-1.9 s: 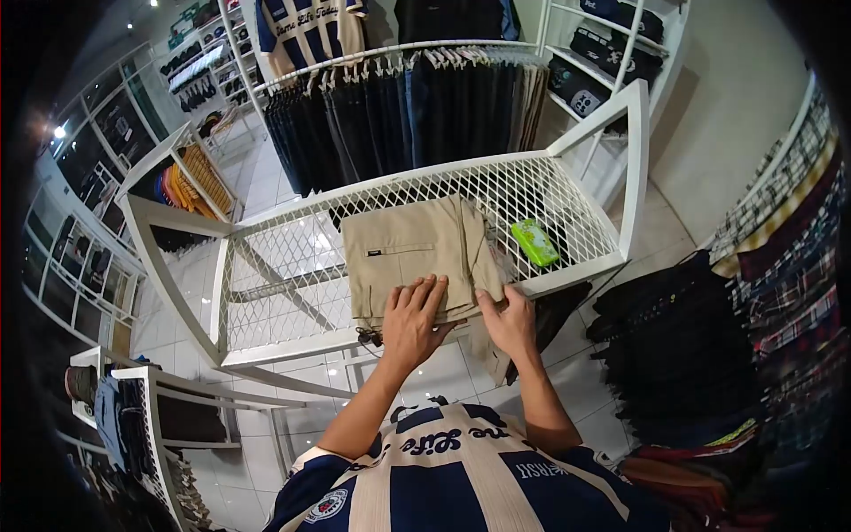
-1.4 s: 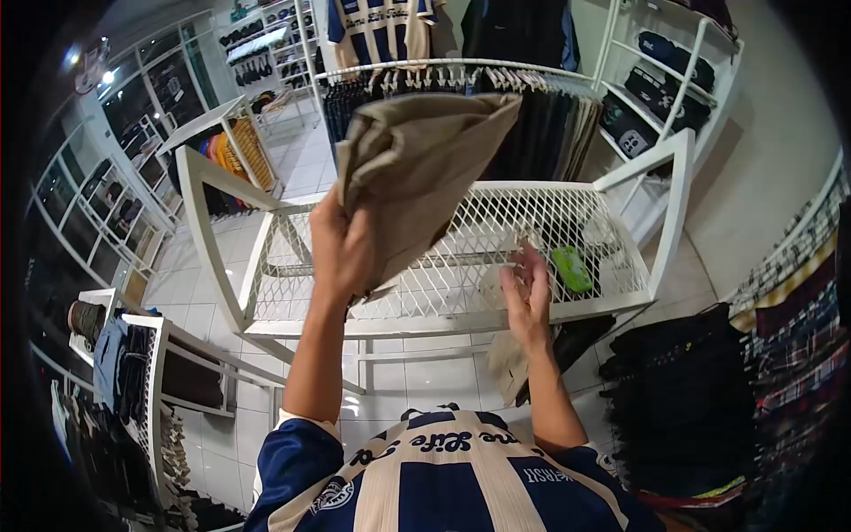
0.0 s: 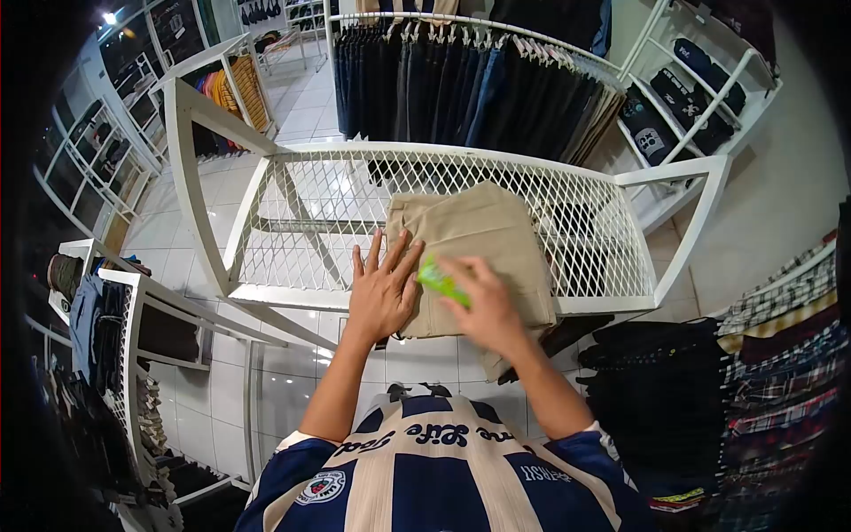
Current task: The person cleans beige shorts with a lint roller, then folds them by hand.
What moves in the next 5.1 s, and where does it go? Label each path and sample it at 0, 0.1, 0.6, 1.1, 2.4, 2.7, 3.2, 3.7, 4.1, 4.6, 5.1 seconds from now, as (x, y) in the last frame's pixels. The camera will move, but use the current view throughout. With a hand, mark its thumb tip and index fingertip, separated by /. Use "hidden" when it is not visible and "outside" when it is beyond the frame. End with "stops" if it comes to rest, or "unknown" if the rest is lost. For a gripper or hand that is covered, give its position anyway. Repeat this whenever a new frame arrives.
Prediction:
green lint roller: (440, 281) (464, 255) (509, 185) (506, 198) (473, 247) (492, 203) (541, 233) (554, 285) (553, 295) (562, 238) (508, 171)
left hand: (413, 279)/(416, 244) (413, 279)/(412, 242) (416, 277)/(412, 242) (418, 280)/(410, 244) (432, 284)/(412, 243) stops
right hand: (462, 289)/(460, 251) (476, 270)/(473, 240) (494, 199)/(498, 178) (497, 216)/(496, 189) (487, 251)/(485, 218) (504, 209)/(507, 183) (530, 256)/(533, 226) (554, 292)/(564, 260) (548, 312)/(558, 281) (549, 254)/(563, 222) (499, 179)/(502, 164)

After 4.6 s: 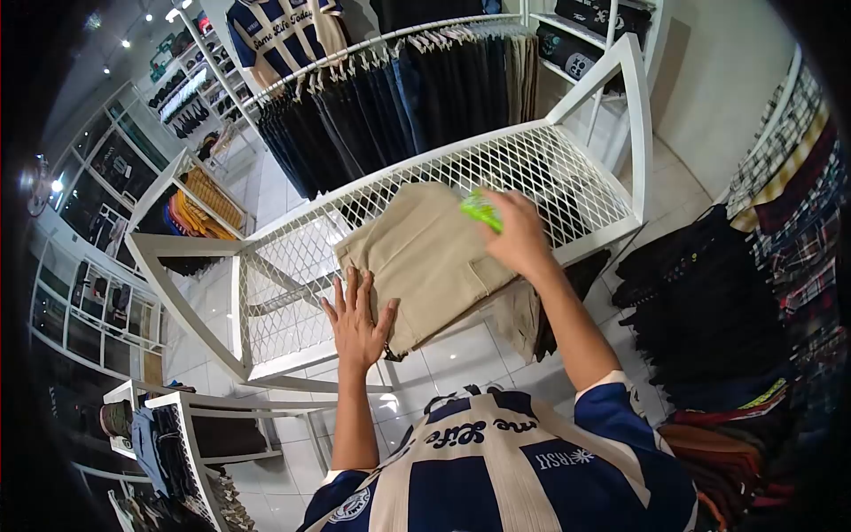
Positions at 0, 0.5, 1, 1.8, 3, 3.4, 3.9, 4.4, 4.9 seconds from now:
beige shorts: (425, 266) (425, 266) (425, 266) (416, 263) (427, 178) (377, 198) (385, 250) stops
green lint roller: (481, 210) (426, 170) (511, 189) (535, 220) hidden hidden (513, 214) (317, 318) (323, 281)
left hand: (394, 303)/(366, 274) (396, 303)/(368, 275) (395, 302)/(368, 274) (399, 347)/(376, 307) (386, 311)/(367, 311) (281, 322)/(274, 335) (318, 345)/(315, 350) (327, 330)/(309, 310) (326, 330)/(308, 311)
right hand: (485, 230)/(483, 193) (425, 181)/(423, 165) (511, 202)/(512, 174) (453, 326)/(458, 283) (460, 125)/(466, 112) (477, 123)/(489, 110) (520, 223)/(526, 193) (353, 316)/(337, 290) (366, 269)/(362, 239)

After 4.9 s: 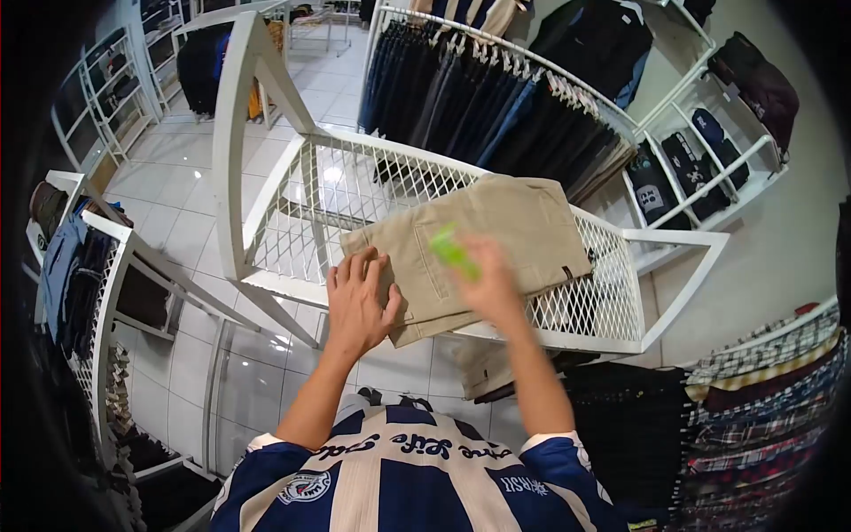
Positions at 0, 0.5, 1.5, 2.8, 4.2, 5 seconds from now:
green lint roller: (453, 253) (445, 226) (541, 184) (587, 242) (522, 223) (611, 256)
left hand: (392, 290)/(382, 258) (394, 280)/(382, 261) (417, 273)/(390, 235) (410, 272)/(390, 235) (412, 273)/(392, 234) (405, 269)/(389, 235)
right hand: (472, 262)/(484, 233) (460, 236)/(472, 211) (539, 198)/(544, 176) (574, 249)/(584, 233) (529, 234)/(536, 211) (602, 263)/(614, 250)

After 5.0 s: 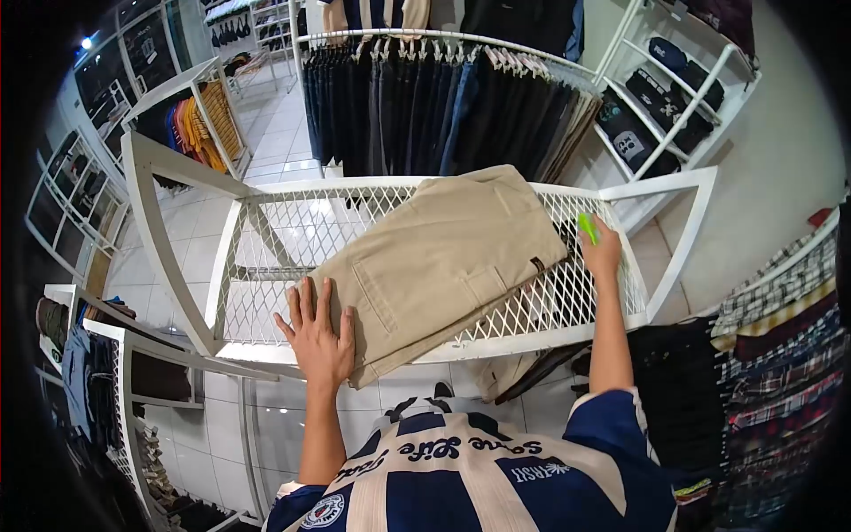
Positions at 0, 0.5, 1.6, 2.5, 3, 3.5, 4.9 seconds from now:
beige shorts: (432, 266) (432, 263) (402, 278) (419, 292) (384, 274) (405, 287) (446, 285)
green lint roller: (588, 227) (583, 265) (583, 265) (583, 265) (583, 265) (583, 265) (503, 321)
left hand: (348, 311)/(325, 281) (381, 362)/(371, 332) (258, 211)/(261, 213) (323, 353)/(310, 326) (293, 290)/(286, 284) (305, 320)/(291, 289) (451, 349)/(436, 315)
right hand: (580, 238)/(590, 219) (534, 302)/(545, 293) (432, 360)/(476, 326) (487, 261)/(508, 260) (362, 155)/(395, 114) (518, 321)/(537, 315) (510, 344)/(511, 312)

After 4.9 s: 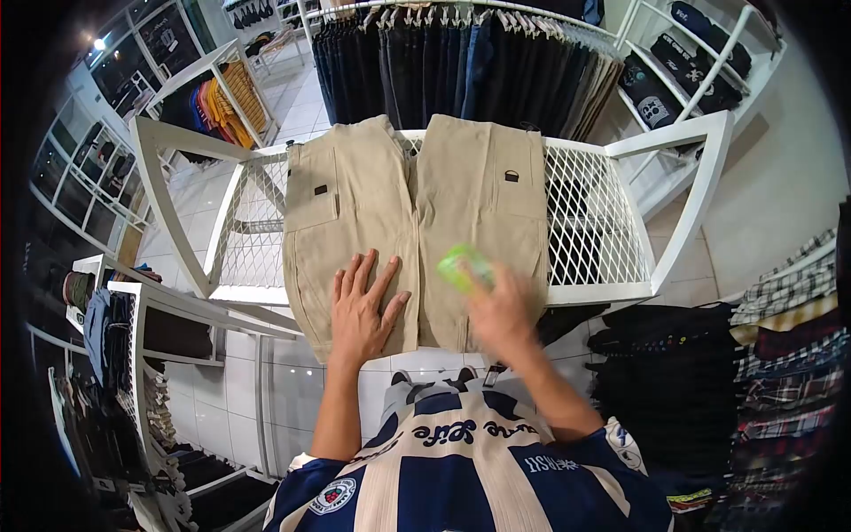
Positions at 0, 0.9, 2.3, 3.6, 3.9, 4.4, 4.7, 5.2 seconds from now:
beige shorts: (418, 233) (418, 233) (418, 233) (415, 247) (413, 245) (410, 242) stops
green lint roller: (464, 270) (498, 173) (550, 171) (569, 318) (351, 323) (318, 300) (373, 207) (314, 197)
left hand: (406, 295)/(394, 260) (400, 262)/(387, 262) (309, 296)/(303, 298) (304, 317)/(313, 341) (307, 319)/(323, 335) (308, 321)/(320, 325) (312, 322)/(321, 329) (306, 315)/(309, 329)
right hand: (475, 297)/(473, 261) (499, 194)/(490, 166) (546, 188)/(546, 161) (542, 327)/(571, 302) (363, 342)/(356, 302) (333, 311)/(313, 281) (368, 230)/(363, 198) (328, 207)/(305, 188)

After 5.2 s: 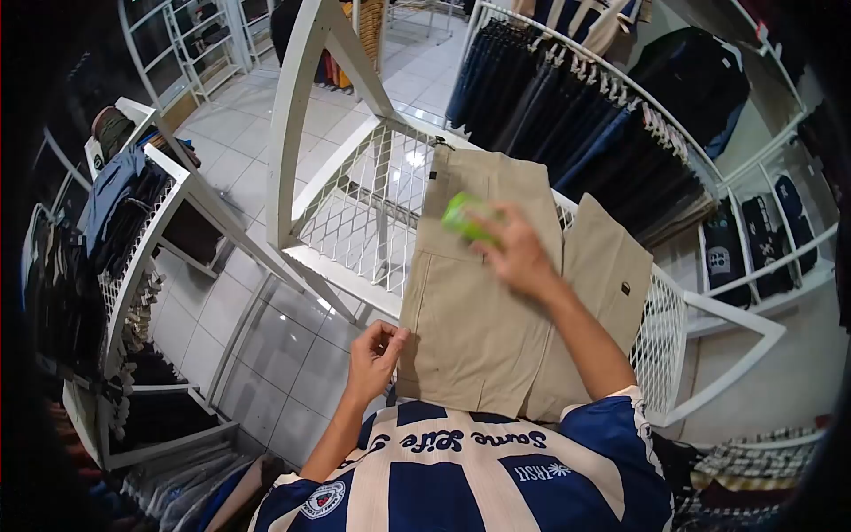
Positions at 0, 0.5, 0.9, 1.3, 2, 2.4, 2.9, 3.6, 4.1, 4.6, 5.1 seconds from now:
beige shorts: (519, 306) (523, 293) (530, 305) (534, 296) (532, 325) (537, 330) (541, 330) (541, 321) (543, 312) (532, 318) (532, 318)
green lint roller: (472, 219) (450, 227) (508, 246) (575, 300) (647, 389) (639, 404) (630, 414) (599, 345) (650, 358) (652, 371) (652, 371)
left hand: (405, 333)/(398, 346) (408, 332)/(398, 345) (407, 331)/(397, 343) (410, 329)/(402, 339) (435, 370)/(428, 342) (436, 378)/(424, 353) (430, 367)/(410, 329) (433, 356)/(418, 324) (431, 340)/(409, 305) (399, 432)/(369, 404) (304, 480)/(292, 467)
right hand: (487, 241)/(477, 210) (470, 230)/(454, 203) (529, 252)/(526, 223) (580, 314)/(590, 288) (633, 393)/(652, 382) (624, 406)/(643, 397) (610, 417)/(633, 409) (598, 362)/(615, 343) (641, 365)/(662, 358) (510, 454)/(525, 439) (337, 480)/(326, 467)

